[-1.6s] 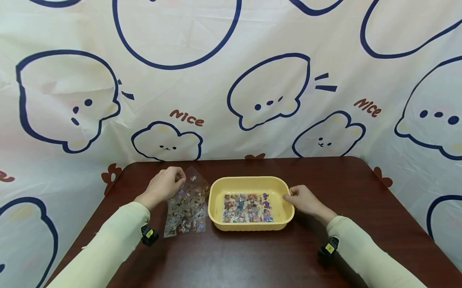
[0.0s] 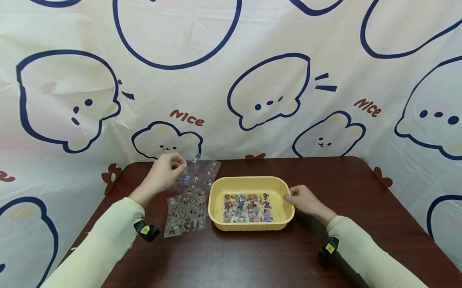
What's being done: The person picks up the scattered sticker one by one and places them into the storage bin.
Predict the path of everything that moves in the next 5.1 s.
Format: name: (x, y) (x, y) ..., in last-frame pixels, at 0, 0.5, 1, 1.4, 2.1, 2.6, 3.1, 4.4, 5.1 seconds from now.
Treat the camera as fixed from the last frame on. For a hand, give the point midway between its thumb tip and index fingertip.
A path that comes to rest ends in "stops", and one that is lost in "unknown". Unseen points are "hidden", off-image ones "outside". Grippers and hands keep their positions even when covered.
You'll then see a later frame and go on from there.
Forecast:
clear cartoon sticker sheet: (196, 178) (205, 179) (214, 183) (224, 188) (233, 195) (240, 199) (242, 202) (246, 208) (246, 208)
left hand: (181, 166) (190, 169) (199, 175) (206, 182) (216, 190) (221, 191) (224, 194) (219, 196) (219, 191)

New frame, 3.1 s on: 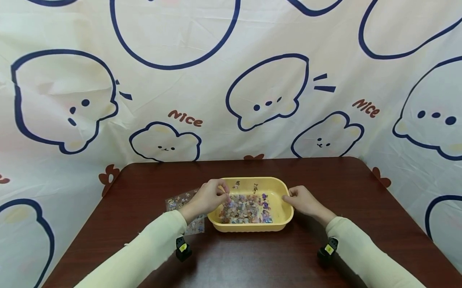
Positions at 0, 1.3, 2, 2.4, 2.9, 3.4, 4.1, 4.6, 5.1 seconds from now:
left hand: (223, 195) (217, 197) (218, 192) (217, 190) (213, 190) (207, 188) (193, 192) (190, 195) (187, 203)

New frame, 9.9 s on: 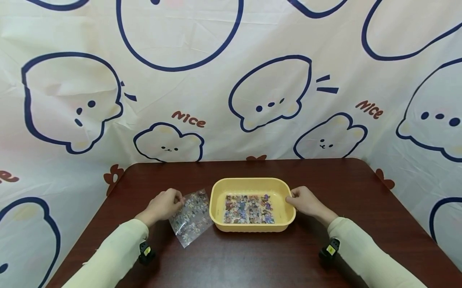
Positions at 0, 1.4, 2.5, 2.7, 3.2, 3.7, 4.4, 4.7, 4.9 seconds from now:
clear cartoon sticker sheet: (191, 216) (187, 208) (185, 196) (185, 193) (187, 185) (194, 184) (209, 186) (215, 190) (218, 193)
left hand: (179, 204) (175, 193) (172, 180) (171, 178) (171, 171) (177, 172) (190, 183) (196, 187) (200, 189)

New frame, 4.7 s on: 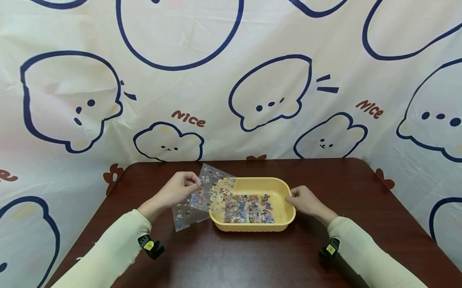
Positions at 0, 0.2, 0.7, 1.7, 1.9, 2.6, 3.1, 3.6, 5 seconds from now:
clear cartoon sticker sheet: (214, 190) (218, 193) (228, 199) (236, 205) (237, 206) (243, 208) (251, 208) stops
left hand: (195, 186) (200, 189) (210, 196) (215, 202) (215, 204) (214, 204) (212, 200) (205, 197) (185, 199)

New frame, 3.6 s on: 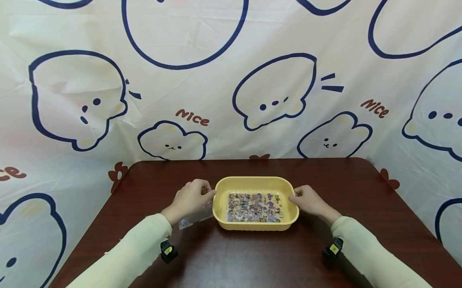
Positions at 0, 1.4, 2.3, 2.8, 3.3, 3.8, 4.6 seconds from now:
clear cartoon sticker sheet: (196, 217) (196, 217) (196, 217) (196, 217) (199, 205) stops
left hand: (209, 196) (188, 197) (184, 199) stops

